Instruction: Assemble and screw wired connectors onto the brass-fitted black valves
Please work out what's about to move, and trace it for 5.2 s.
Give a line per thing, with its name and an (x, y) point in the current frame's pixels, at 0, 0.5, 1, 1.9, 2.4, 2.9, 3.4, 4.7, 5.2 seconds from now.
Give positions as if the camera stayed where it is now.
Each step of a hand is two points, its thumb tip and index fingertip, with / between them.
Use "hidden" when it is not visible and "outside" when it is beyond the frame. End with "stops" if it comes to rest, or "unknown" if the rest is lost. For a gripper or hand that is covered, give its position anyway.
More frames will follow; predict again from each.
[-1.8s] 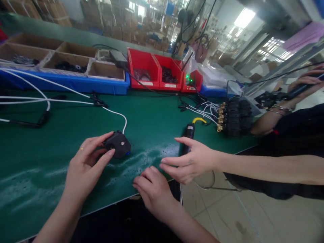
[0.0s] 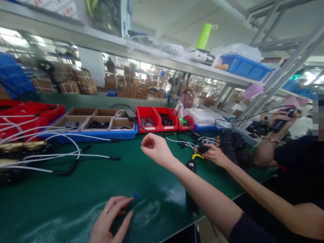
row of three brass-fitted black valves: (11, 173) (11, 173) outside (46, 222) (143, 185) (149, 184) (144, 186) (149, 193) (166, 188)
single brass-fitted black valve: hidden hidden hidden outside outside (20, 188) (77, 211) (123, 205) (131, 204)
left hand: (131, 213)/(134, 201) outside outside outside/(12, 235) (130, 202)/(125, 188) (30, 179)/(12, 172) (49, 202)/(50, 178) (132, 210)/(128, 184) (118, 235)/(112, 189)
right hand: (142, 147)/(142, 145) (88, 161)/(82, 160) outside (80, 222)/(80, 198) (160, 189)/(155, 171) (163, 189)/(157, 167) (173, 171)/(167, 173) (170, 206)/(163, 178) unknown

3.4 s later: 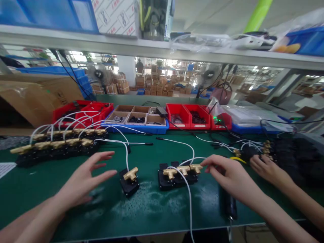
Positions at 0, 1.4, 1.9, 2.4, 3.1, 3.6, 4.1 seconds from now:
row of three brass-fitted black valves: (178, 175) (177, 185) (193, 185) (193, 185) hidden hidden hidden
single brass-fitted black valve: (130, 181) (159, 186) (166, 188) (166, 188) hidden hidden hidden
long row of brass-fitted black valves: (56, 151) (56, 151) (56, 151) (56, 151) (63, 152) (58, 153) (63, 158)
left hand: (116, 169)/(112, 154) (166, 193)/(162, 171) (156, 208)/(150, 171) unknown
right hand: (209, 168)/(202, 169) (203, 200)/(195, 173) unknown

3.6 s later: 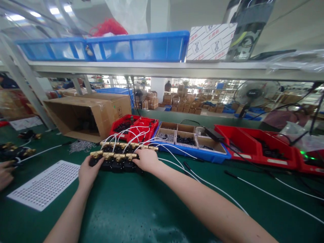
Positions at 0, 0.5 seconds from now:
long row of brass-fitted black valves: (116, 162) (121, 168)
left hand: (103, 157)/(97, 156) (105, 163)/(101, 160)
right hand: (134, 160)/(136, 156) (135, 165)/(138, 164)

